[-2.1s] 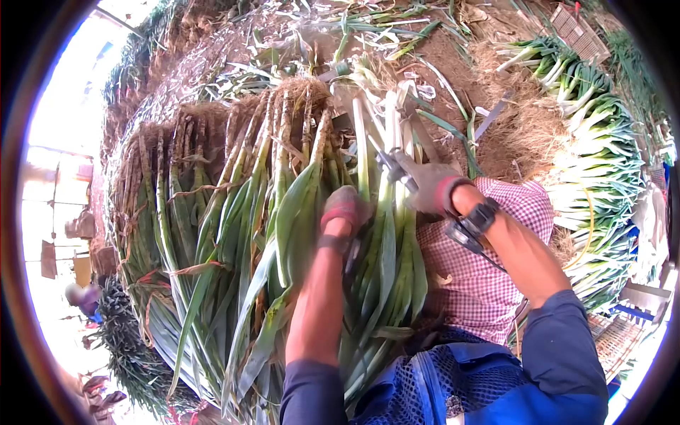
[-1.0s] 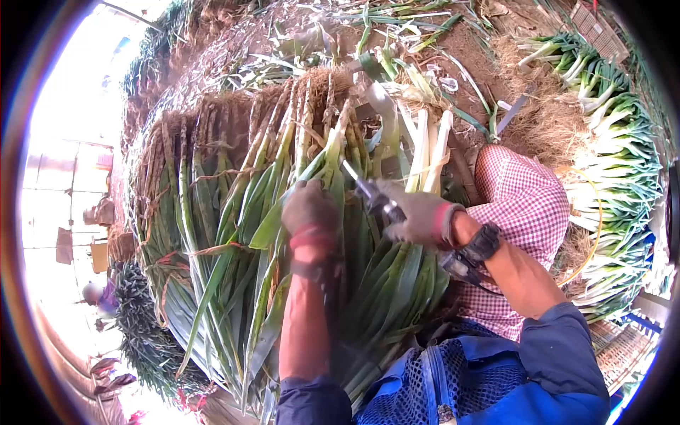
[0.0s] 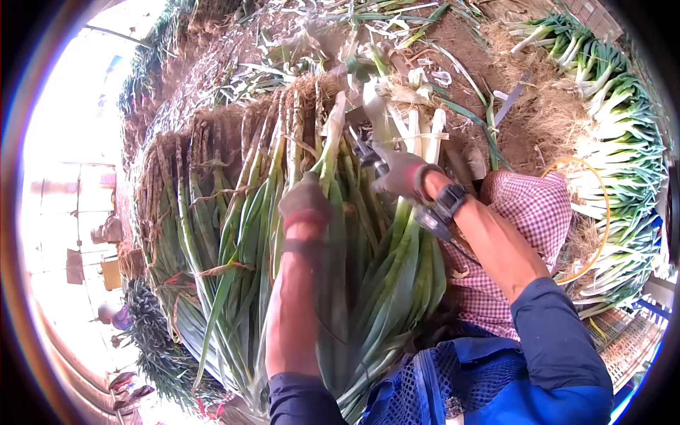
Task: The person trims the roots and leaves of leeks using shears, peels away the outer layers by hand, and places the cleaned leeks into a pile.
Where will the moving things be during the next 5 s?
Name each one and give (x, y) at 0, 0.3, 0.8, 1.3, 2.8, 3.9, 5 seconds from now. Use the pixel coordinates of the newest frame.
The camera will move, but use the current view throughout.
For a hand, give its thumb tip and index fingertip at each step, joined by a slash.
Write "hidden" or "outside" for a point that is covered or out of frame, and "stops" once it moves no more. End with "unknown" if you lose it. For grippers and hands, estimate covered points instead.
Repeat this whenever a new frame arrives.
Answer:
air gun with metal nozzle and yellow hose: (368, 155) (382, 229) (379, 230) (425, 186) (344, 127) (408, 208) (392, 140)
thick leek: (325, 178) (327, 195) (326, 204) (382, 198) hidden hidden hidden
leek: hidden hidden hidden hidden (324, 186) (343, 211) (397, 226)
left hand: (334, 202)/(313, 182) (339, 212)/(318, 204) (339, 223)/(321, 215) (397, 215)/(388, 212) (334, 199)/(322, 200) (350, 230)/(347, 228) (394, 261)/(395, 241)
right hand: (377, 183)/(377, 145) (412, 273)/(396, 212) (402, 266)/(390, 207) (441, 224)/(435, 164) (363, 151)/(355, 116) (437, 250)/(416, 182) (408, 169)/(397, 119)

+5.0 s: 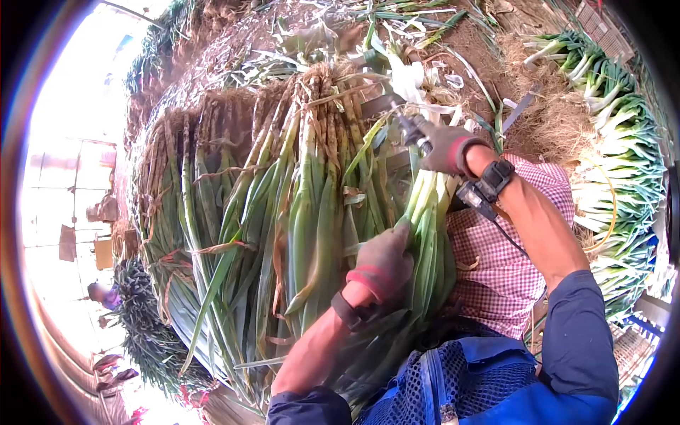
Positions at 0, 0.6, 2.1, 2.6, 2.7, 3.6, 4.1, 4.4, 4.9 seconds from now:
air gun with metal nozzle and yellow hose: (410, 130) (405, 180) (388, 168) (368, 119) (367, 119) (438, 199) (436, 178) (426, 184) (420, 181)
leek: hidden (362, 171) (362, 169) (362, 160) (362, 159) (404, 180) (411, 184) (399, 182) (399, 182)
left hand: (404, 249)/(406, 229) (372, 177)/(361, 181) (363, 183)/(358, 177) (362, 174)/(359, 173) (362, 172)/(358, 173) (403, 208)/(397, 204) (408, 196)/(408, 196) (387, 180)/(376, 178) (342, 133)/(341, 139)
right hand: (423, 159)/(416, 110) (435, 213)/(413, 162) (424, 183)/(400, 154) (387, 131)/(375, 104) (385, 136)/(373, 105) (466, 233)/(441, 173) (458, 213)/(445, 154) (448, 211)/(431, 159) (444, 209)/(426, 157)

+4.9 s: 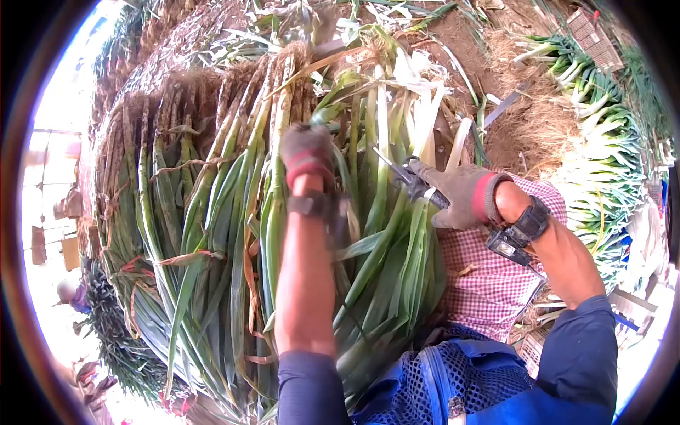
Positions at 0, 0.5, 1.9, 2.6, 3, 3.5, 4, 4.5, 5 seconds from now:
air gun with metal nozzle and yellow hose: (414, 183) (406, 193) (392, 119) (404, 193) (388, 176) (370, 117) (377, 126) (405, 166) (338, 215)
leek: hidden (374, 181) (376, 166) (389, 163) hidden hidden hidden hidden hidden
leek: hidden hidden (353, 154) (353, 154) (348, 167) (348, 160) (357, 158) (373, 179) (365, 170)
left hand: (323, 122)/(321, 129) (401, 203)/(402, 197) (381, 179)/(378, 181) (395, 191)/(391, 192) (365, 187)/(368, 184) (362, 182)/(355, 176) (361, 180)/(353, 167) (381, 206)/(378, 203) (283, 187)/(263, 183)
right hand: (442, 216)/(421, 156) (443, 221)/(421, 170) (414, 146)/(411, 101) (431, 229)/(416, 163) (411, 213)/(399, 158) (390, 141)/(385, 100) (397, 152)/(388, 110) (421, 210)/(412, 141) (372, 261)/(353, 184)

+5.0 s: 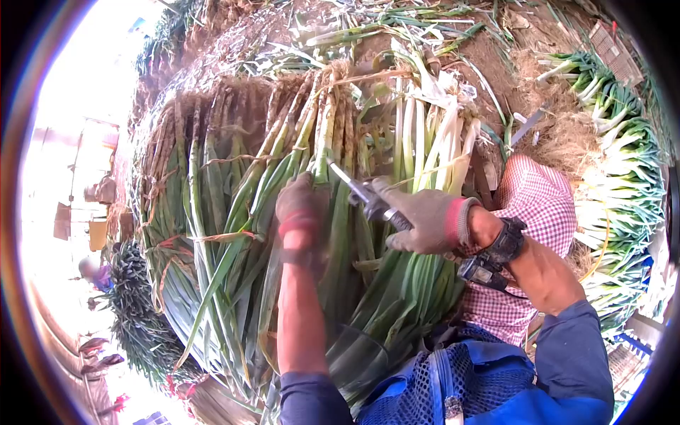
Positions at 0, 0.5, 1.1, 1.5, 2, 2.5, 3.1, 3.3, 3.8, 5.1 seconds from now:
air gun with metal nozzle and yellow hose: (372, 202) (362, 196) (349, 112) (319, 134) (344, 144) (384, 170) (362, 143) (356, 112) (359, 122) (447, 205)
thick leek: (320, 175) (322, 174) (326, 167) (327, 166) (325, 177) (328, 153) (337, 166) (338, 166) (336, 164) (407, 203)
left hand: (326, 182)/(308, 178) (331, 176)/(309, 166) (338, 174)/(315, 168) (335, 173)/(315, 169) (390, 159)/(396, 149) (340, 155)/(326, 144) (347, 176)/(327, 174) (348, 176)/(328, 176) (342, 178)/(331, 176) (416, 232)/(403, 224)
right hand: (398, 241)/(387, 179) (381, 227)/(377, 176) (357, 138)/(358, 93) (329, 170)/(334, 112) (358, 210)/(350, 123) (394, 209)/(399, 151) (371, 171)/(376, 128) (368, 137)/(368, 103) (369, 144)/(368, 109) (467, 244)/(452, 180)

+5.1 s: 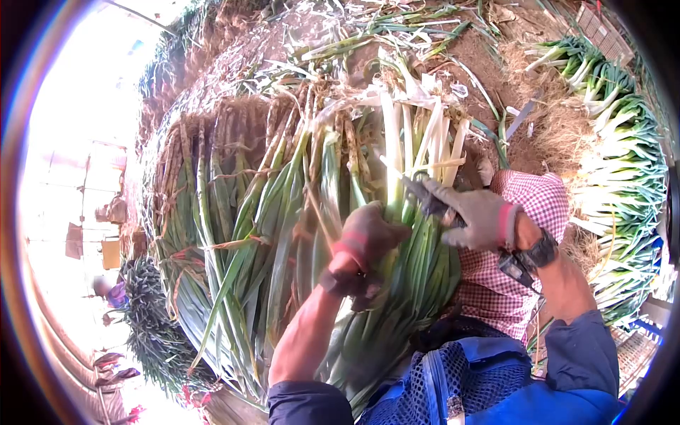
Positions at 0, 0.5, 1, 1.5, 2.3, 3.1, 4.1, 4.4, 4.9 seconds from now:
air gun with metal nozzle and yellow hose: (427, 199) (419, 144) (397, 187) (367, 154) (382, 201) (365, 137) (384, 169) (409, 171) (408, 181)
thick leek: (395, 202) (432, 205) (412, 210) (412, 210) hidden hidden hidden hidden hidden
leek: hidden (346, 171) (343, 183) (344, 181) (339, 185) (342, 178) (377, 196) (411, 211) (406, 223)
left hand: (403, 228)/(392, 222) (439, 235)/(421, 226) (356, 199)/(344, 193) (348, 196)/(339, 196) (329, 176)/(330, 183) (346, 190)/(336, 182) (385, 215)/(383, 209) (415, 231)/(405, 224) (403, 217)/(393, 212)
right hand: (450, 235)/(431, 175) (445, 178)/(425, 129) (433, 211)/(407, 167) (395, 169)/(377, 147) (416, 216)/(386, 190) (386, 149)/(379, 131) (408, 191)/(381, 150) (436, 196)/(407, 151) (438, 198)/(410, 165)

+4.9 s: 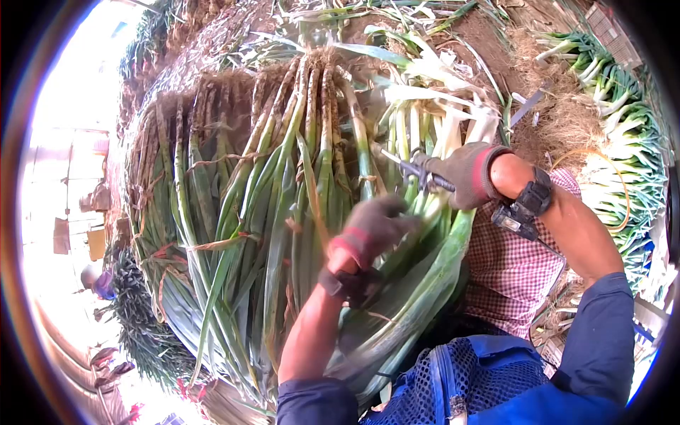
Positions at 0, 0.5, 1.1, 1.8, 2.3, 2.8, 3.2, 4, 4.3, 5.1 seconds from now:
air gun with metal nozzle and yellow hose: (423, 175) (410, 190) (385, 138) (376, 115) (407, 149) (445, 196) (435, 185) (358, 142) (344, 103) (389, 197)
thick leek: (367, 170) (363, 175) (364, 175) (367, 165) (391, 176) (384, 191) (387, 204) (384, 195) stops
leek: hidden hidden hidden (324, 159) (324, 159) (324, 159) (324, 159) (328, 165) (329, 161) (333, 169)
long green leek leaf: hidden hidden (366, 84) (410, 63) stops
left hand: (416, 217)/(403, 208) (358, 188)/(355, 190) (300, 74)/(314, 78) (377, 187)/(363, 178) (395, 198)/(380, 191) (385, 202)/(375, 190) (394, 213)/(391, 200) (337, 182)/(323, 178) (334, 172)/(323, 174) (343, 192)/(319, 178)
right hand: (458, 198)/(425, 156) (458, 206)/(417, 174) (412, 153)/(400, 134) (399, 133)/(383, 102) (442, 152)/(427, 125) (476, 228)/(444, 183) (465, 226)/(431, 168) (379, 164)/(371, 126) (360, 123)/(353, 93) (427, 230)/(395, 172)

